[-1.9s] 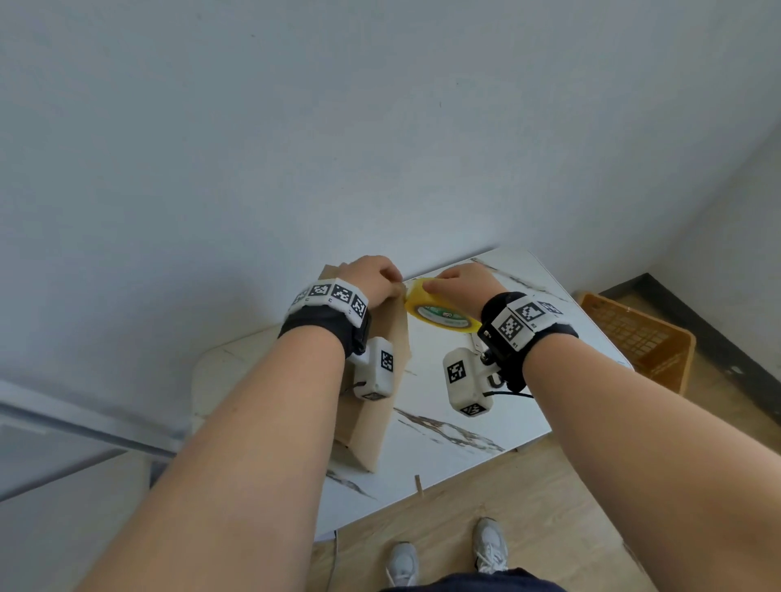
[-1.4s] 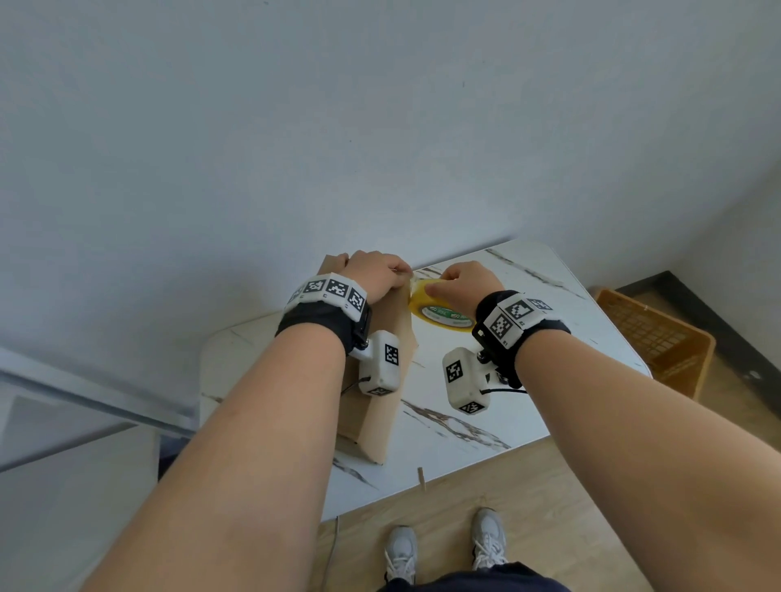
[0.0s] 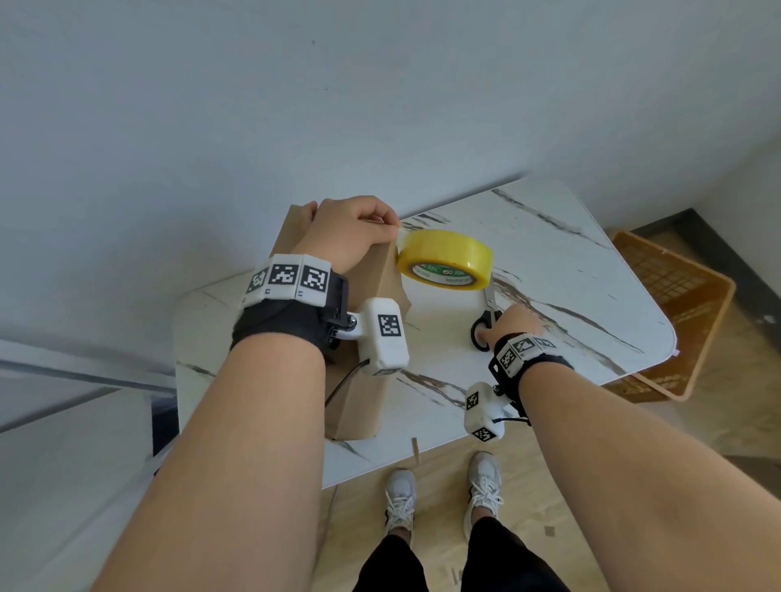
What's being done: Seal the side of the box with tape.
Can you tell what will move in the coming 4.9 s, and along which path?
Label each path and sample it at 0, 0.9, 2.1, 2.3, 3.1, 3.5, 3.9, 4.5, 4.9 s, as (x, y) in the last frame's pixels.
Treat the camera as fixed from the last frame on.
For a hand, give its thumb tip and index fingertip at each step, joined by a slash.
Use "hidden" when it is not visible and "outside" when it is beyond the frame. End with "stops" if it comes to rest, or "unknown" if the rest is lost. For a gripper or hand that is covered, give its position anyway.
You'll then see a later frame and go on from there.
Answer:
yellow tape roll: (445, 260) (403, 221) (404, 217) (404, 217) (407, 218) (406, 204) stops
black-handled scissors: (488, 317) (433, 243) (374, 249) (380, 247) (390, 249) (413, 269) (494, 302) (480, 296) (482, 284)
left hand: (391, 218)/(397, 221) (330, 202)/(354, 210) (333, 201)/(337, 175) (341, 184)/(367, 167) (395, 220)/(384, 191) (393, 205)/(381, 180) (390, 208)/(383, 182) (389, 208)/(385, 182) (395, 211)/(390, 182)
right hand: (483, 329)/(498, 335) (406, 244)/(428, 277) (362, 237)/(391, 285) (364, 237)/(391, 282) (370, 248)/(404, 278) (392, 281)/(429, 306) (467, 316)/(504, 320) (480, 315)/(494, 320) (469, 272)/(476, 244)

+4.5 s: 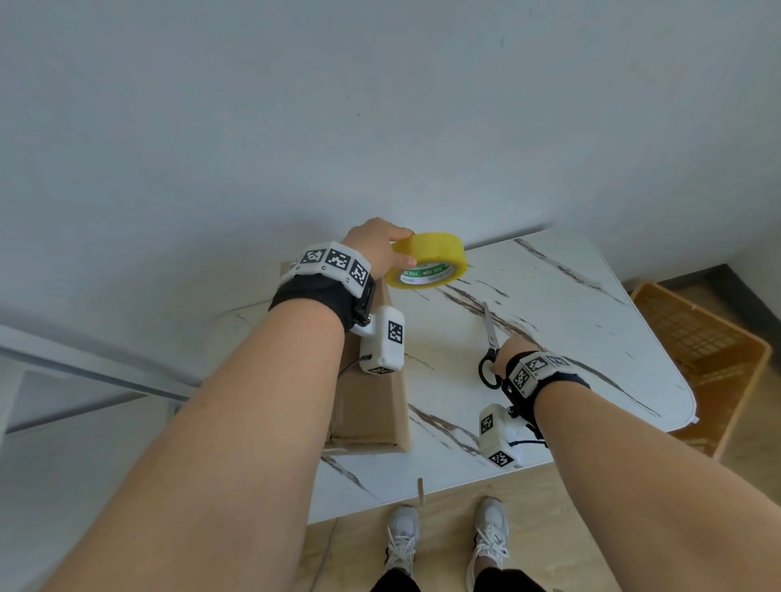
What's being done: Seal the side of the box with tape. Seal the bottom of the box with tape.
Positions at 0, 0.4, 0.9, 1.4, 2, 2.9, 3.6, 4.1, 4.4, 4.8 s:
brown cardboard box: (365, 385) (365, 385) (365, 385) (365, 385) (365, 385) (365, 385) (357, 365) (363, 362) (364, 362) (362, 369)
yellow tape roll: (427, 261) (429, 261) (449, 249) (474, 263) (527, 317) (505, 349) (471, 400) stops
left hand: (413, 259)/(412, 233) (418, 261)/(417, 233) (433, 246)/(416, 199) (453, 245)/(444, 237) (426, 246)/(441, 247) (349, 247)/(372, 233) (355, 277)/(365, 249) (357, 270)/(357, 247) (359, 271)/(354, 246) (334, 273)/(315, 275)
right hand: (494, 362)/(507, 369) (485, 320)/(494, 293) (468, 257)/(471, 229) (472, 265)/(491, 246) (500, 311)/(528, 300) (497, 343)/(495, 329) (394, 257)/(385, 248) (401, 284)/(388, 268) (406, 250)/(395, 230) (381, 264)/(369, 249)

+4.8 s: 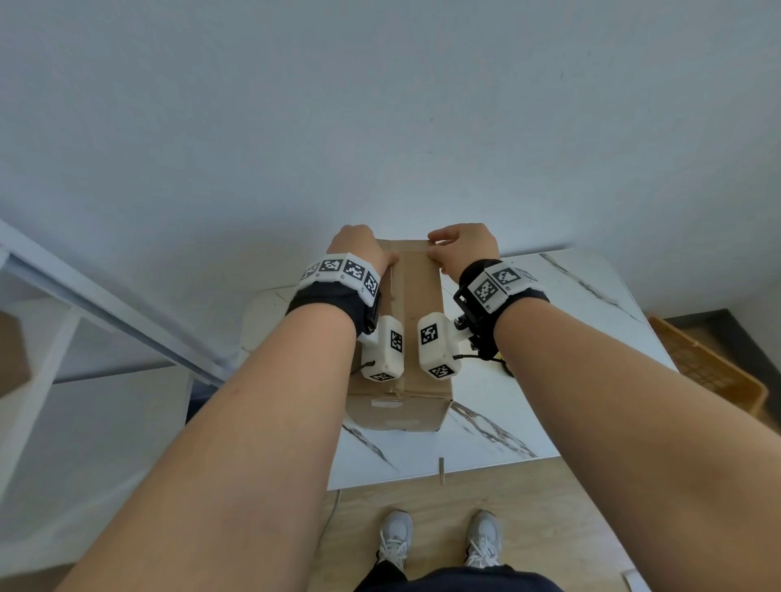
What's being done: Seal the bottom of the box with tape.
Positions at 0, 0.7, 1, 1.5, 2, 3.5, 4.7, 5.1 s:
brown cardboard box: (406, 342) (406, 342) (407, 340) (410, 338) (414, 340) (404, 276) (457, 263) (444, 251)
yellow tape roll: (520, 362) (520, 362) (520, 362) (520, 362) (520, 362) (520, 362) (550, 341) (565, 297)
left hand: (393, 253)/(373, 255) (391, 253)/(373, 239) (386, 253)/(381, 230) (389, 250)/(392, 232) (399, 256)/(385, 242) (359, 254)/(335, 229) (476, 254)/(457, 229) (496, 222)/(503, 209)
right hand: (435, 250)/(425, 237) (432, 253)/(425, 238) (442, 248)/(429, 228) (445, 255)/(422, 239) (445, 252)/(435, 263) (474, 257)/(474, 242) (547, 364)/(530, 357) (558, 304)/(550, 292)

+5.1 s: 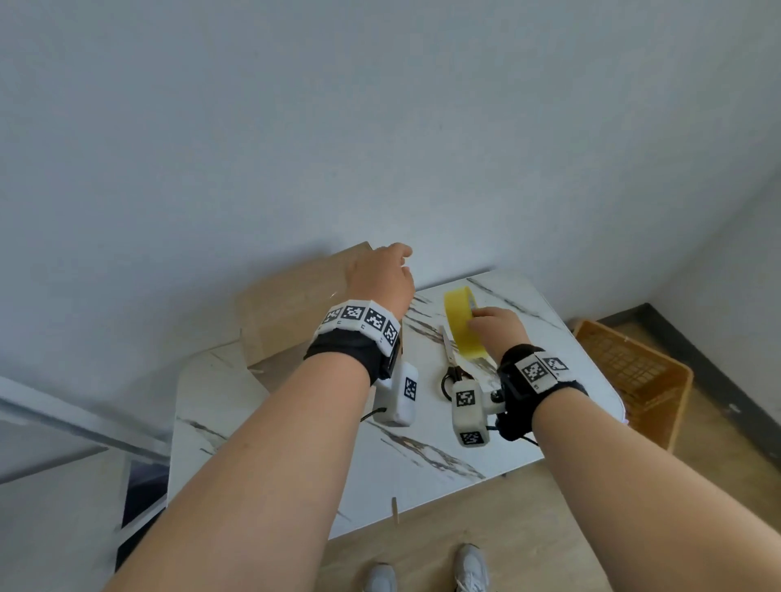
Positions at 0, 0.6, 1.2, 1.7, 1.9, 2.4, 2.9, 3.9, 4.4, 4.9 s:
yellow tape roll: (464, 322) (461, 269) (457, 248) (458, 236) (467, 235) (467, 239) (471, 242) stops
left hand: (401, 261)/(408, 247) (443, 238)/(439, 228) (448, 223)/(433, 208) (453, 201)/(432, 197) (469, 216)/(446, 190) (455, 206)/(451, 198) (462, 212)/(454, 193) (463, 195)/(456, 191) (465, 206)/(452, 194) (471, 209)/(458, 189)
right hand: (474, 326)/(468, 315) (479, 270)/(467, 261) (472, 259)/(460, 256) (475, 267)/(459, 254) (483, 253)/(464, 241) (483, 263)/(466, 257) (485, 242)/(491, 250) (486, 251)/(473, 243) (487, 253)/(468, 242) (484, 258)/(464, 239)

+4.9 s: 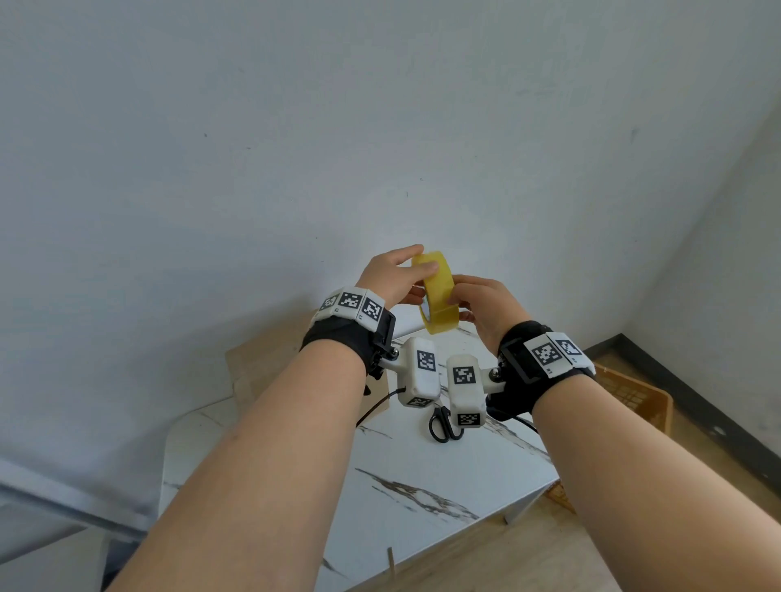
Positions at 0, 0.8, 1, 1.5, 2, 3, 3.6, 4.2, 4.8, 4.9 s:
brown cardboard box: (271, 358) (271, 358) (271, 358) (271, 358) (271, 358) (271, 358) (324, 369) (337, 407) (341, 414) (341, 414)
yellow tape roll: (436, 292) (423, 295) (425, 295) (440, 313) (440, 323) (450, 359) (426, 362) (430, 363) (437, 349) (433, 344)
left hand: (436, 263)/(424, 246) (414, 262)/(404, 263) (413, 261)/(401, 265) (432, 271)/(422, 284) (413, 278)/(415, 284) (412, 289)/(406, 294) (360, 370)/(332, 304) (390, 337)/(354, 320) (393, 297)/(380, 310) (384, 296)/(372, 308)
right hand: (451, 304)/(432, 288) (451, 325)/(429, 303) (447, 318)/(429, 303) (447, 305)/(433, 300) (436, 301)/(434, 301) (433, 317)/(427, 320) (409, 321)/(413, 323) (412, 321)/(416, 322) (423, 306)/(436, 330) (432, 305)/(443, 316)

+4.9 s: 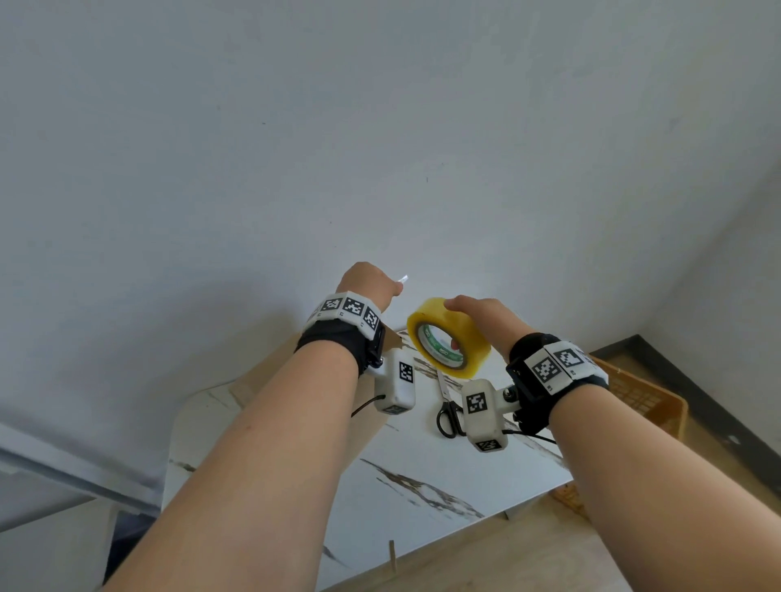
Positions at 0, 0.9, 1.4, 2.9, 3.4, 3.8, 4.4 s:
brown cardboard box: (356, 413) (356, 413) (356, 413) (336, 380) (334, 382) stops
yellow tape roll: (448, 338) (467, 379) (449, 359) (431, 366) (431, 366) (432, 376) (422, 379)
left hand: (399, 286)/(385, 297) (371, 283)/(353, 288) (343, 280)/(328, 285) (337, 299)/(335, 307) (347, 299)/(364, 303) stops
right hand: (449, 298)/(459, 310) (441, 338)/(463, 360) (432, 317)/(444, 339) (416, 333)/(427, 352) (414, 333)/(426, 352) (423, 341)/(435, 359) (423, 344)/(390, 333)

